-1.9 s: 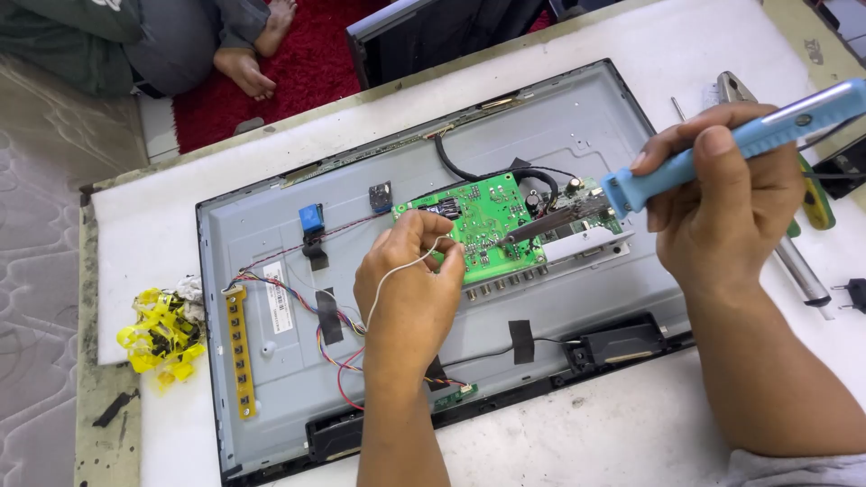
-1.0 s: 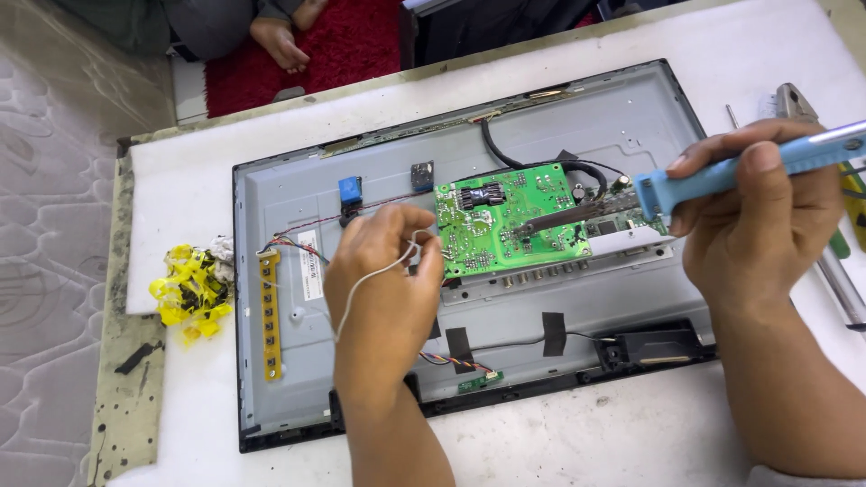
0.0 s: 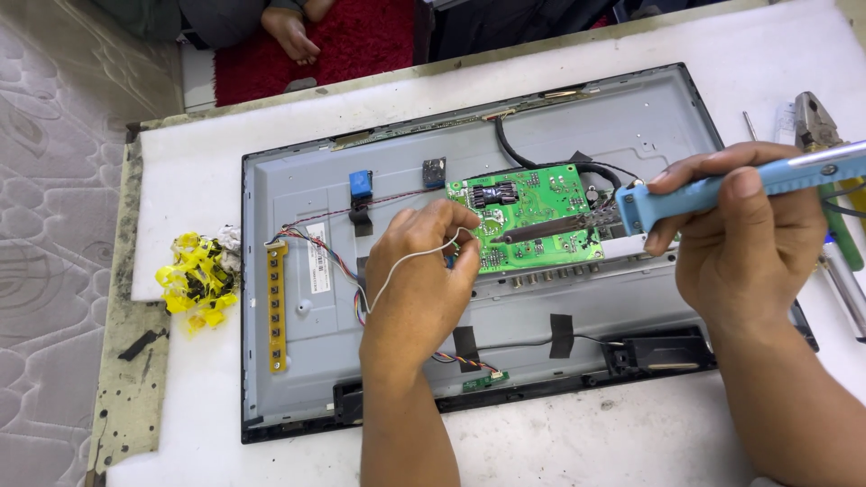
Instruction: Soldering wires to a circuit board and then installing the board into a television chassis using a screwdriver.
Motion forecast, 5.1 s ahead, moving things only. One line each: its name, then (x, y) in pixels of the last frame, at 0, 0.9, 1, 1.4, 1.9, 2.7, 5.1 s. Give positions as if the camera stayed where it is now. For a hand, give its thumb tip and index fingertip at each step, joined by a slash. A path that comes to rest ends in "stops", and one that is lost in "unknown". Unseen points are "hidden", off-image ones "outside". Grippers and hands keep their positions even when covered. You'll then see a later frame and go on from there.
blue soldering iron: (679, 199) (676, 204) (674, 206) (666, 206) (683, 199) (667, 195) outside
solder wire: (405, 258) (400, 256) (399, 254) (400, 251) (396, 248) (404, 249) (384, 249)
left hand: (469, 244)/(476, 228) (460, 249)/(468, 235) (449, 243)/(456, 228) (458, 241)/(465, 229) (444, 239)/(452, 225) (463, 236)/(469, 224) (447, 232)/(461, 220)
right hand: (739, 177)/(709, 170) (733, 179)/(702, 172) (734, 185)/(702, 176) (711, 192)/(682, 181) (730, 179)/(700, 172) (711, 182)/(683, 172) outside

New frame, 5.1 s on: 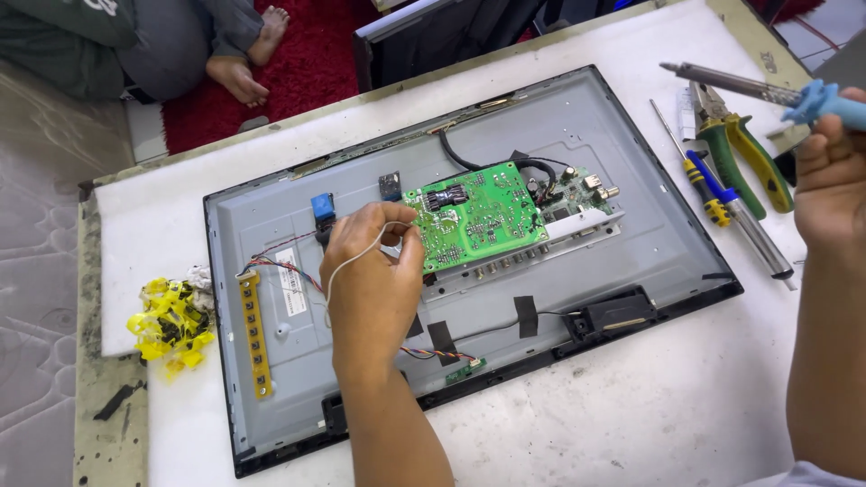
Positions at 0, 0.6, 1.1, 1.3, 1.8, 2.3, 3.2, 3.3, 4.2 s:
blue soldering iron: (809, 103) (770, 156) (749, 153) stops
solder wire: (349, 260) (344, 258) (346, 257) (343, 257) (326, 263) (272, 255) (320, 179) (338, 167) (222, 168)
green and black circuit board: (475, 216) (468, 219) (469, 218) (470, 217) (457, 208) (479, 150) (475, 151) (473, 156) (455, 205)
left hand: (405, 236)/(415, 222) (403, 237)/(411, 225) (396, 239)/(406, 227) (398, 238)/(406, 226) (372, 228)/(376, 208) (338, 215)/(328, 191) (359, 206)/(361, 194) (361, 202)/(366, 191) (307, 198)/(225, 192)
right hand: outside/(850, 101) (864, 171)/(818, 171) (862, 230)/(844, 226) (687, 231)/(695, 220) (532, 225)/(522, 202) (539, 133)/(541, 130) (551, 126)/(542, 125) (549, 128)/(540, 127) (524, 178)/(513, 170)

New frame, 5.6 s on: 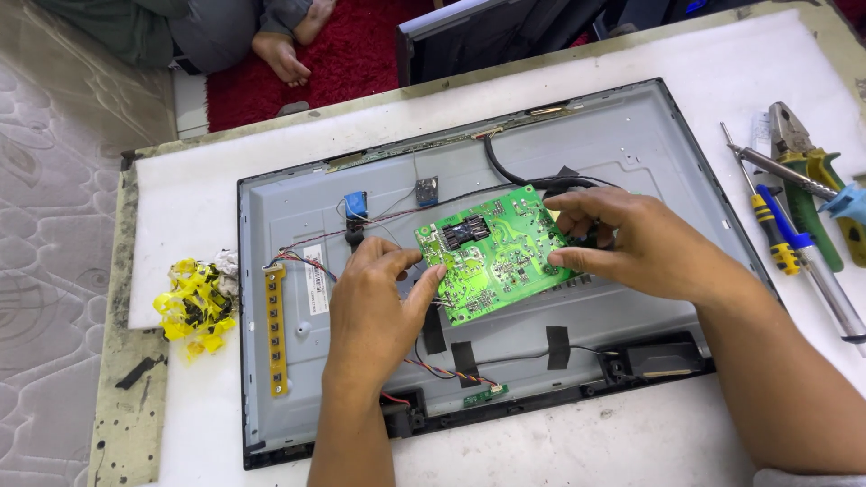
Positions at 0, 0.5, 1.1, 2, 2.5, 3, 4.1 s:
green and black circuit board: (495, 254) (499, 253) (503, 253) (497, 258) (501, 258) (501, 257) (503, 227)
left hand: (441, 269)/(419, 255) (440, 264)/(423, 233) (442, 264)/(429, 234) (440, 268)/(418, 242) (443, 272)/(421, 255) (468, 329)/(427, 268) (431, 262)/(404, 224)
right hand: (557, 263)/(542, 207) (554, 226)/(557, 200) (573, 198)/(564, 204) (562, 215)/(552, 186) (586, 269)/(552, 243) (579, 279)/(558, 251) (575, 212)/(568, 199)

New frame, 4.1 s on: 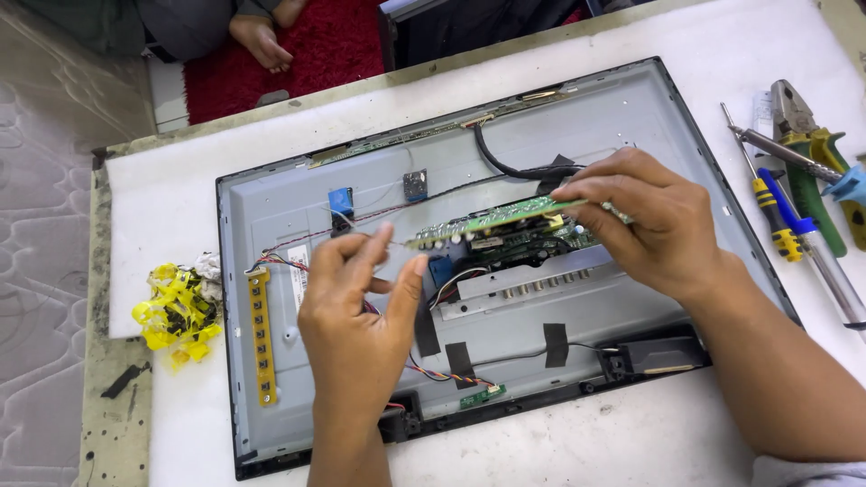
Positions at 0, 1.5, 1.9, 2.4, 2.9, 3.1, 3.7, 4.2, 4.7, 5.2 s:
green and black circuit board: (495, 225) (483, 217) (479, 215) (479, 215) (478, 219) (479, 216) (480, 219) (467, 226) (464, 221) (478, 229)
left hand: (419, 265)/(389, 225) (437, 280)/(414, 271) (438, 280)/(413, 272) (437, 282)/(413, 269) (436, 287)/(413, 250) (432, 287)/(413, 244) (417, 267)/(411, 244) (406, 253)/(398, 250) (420, 258)/(399, 241) (422, 255)/(405, 261)
right hand: (571, 207)/(563, 194) (543, 211)/(548, 175) (545, 209)/(542, 171) (548, 205)/(542, 175) (551, 212)/(545, 169) (556, 202)/(546, 166) (552, 202)/(540, 167) (543, 230)/(538, 164) (529, 239)/(526, 163) (549, 206)/(547, 195)

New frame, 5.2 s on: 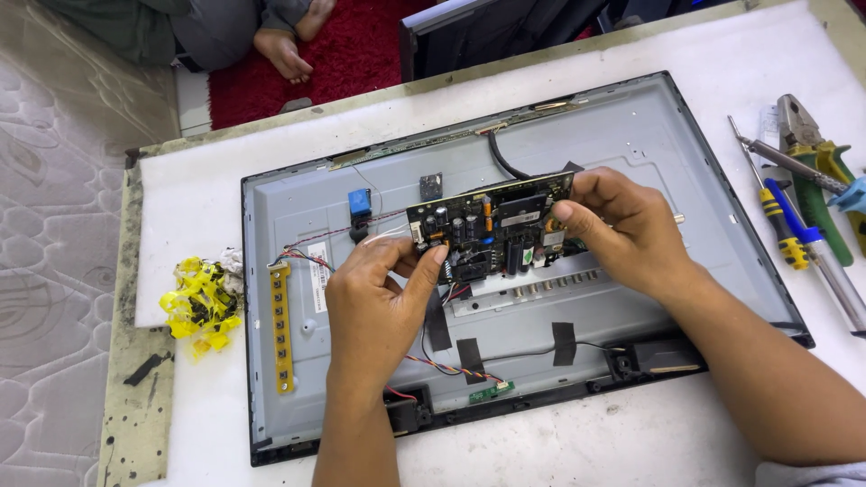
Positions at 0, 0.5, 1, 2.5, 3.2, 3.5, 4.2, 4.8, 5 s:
solder wire: (375, 188) (375, 188) (375, 188) (392, 223) (384, 230) (385, 228) (222, 215) (214, 235) (214, 235)
green and black circuit board: (492, 227) (497, 228) (494, 226) (527, 169) (529, 168) (529, 171) (509, 197) (519, 239) (537, 269)
left hand: (440, 249)/(423, 255) (445, 253)/(429, 252) (436, 252)/(415, 227) (420, 291)/(419, 278) (385, 305)/(388, 308) (383, 325)/(384, 300) (253, 265)/(254, 259) (438, 275)/(400, 216) (473, 285)/(470, 251)
right hand: (561, 207)/(559, 197) (558, 212)/(569, 165) (551, 214)/(562, 163) (594, 163)/(586, 157) (591, 159)/(590, 162) (591, 160)/(590, 160) (567, 189)/(552, 168) (577, 191)/(562, 183) (571, 217)/(554, 207)

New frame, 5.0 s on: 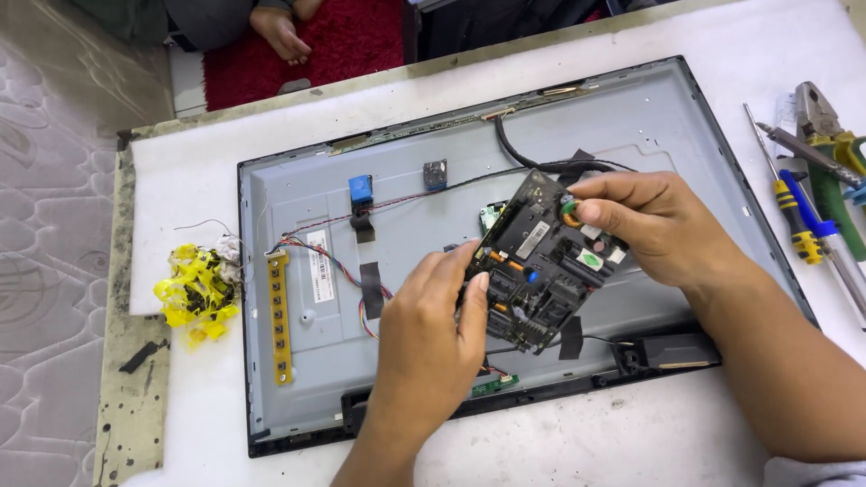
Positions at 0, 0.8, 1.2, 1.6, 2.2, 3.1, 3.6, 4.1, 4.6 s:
green and black circuit board: (544, 261) (366, 203) (405, 214) (396, 214) (406, 222) stops
left hand: (478, 278)/(475, 242) (340, 240)/(324, 221) (373, 238)/(365, 224) (372, 244)/(356, 229) (383, 258)/(371, 238) (388, 261)/(371, 244) (390, 257)/(370, 242) (385, 255)/(373, 247) (386, 256)/(373, 257)
right hand: (580, 207)/(562, 197) (571, 205)/(550, 171) (572, 208)/(551, 179) (570, 210)/(548, 187) (563, 224)/(539, 215) (483, 283)/(472, 236) (483, 275)/(475, 252) (474, 278)/(471, 251) (463, 273)/(458, 236)

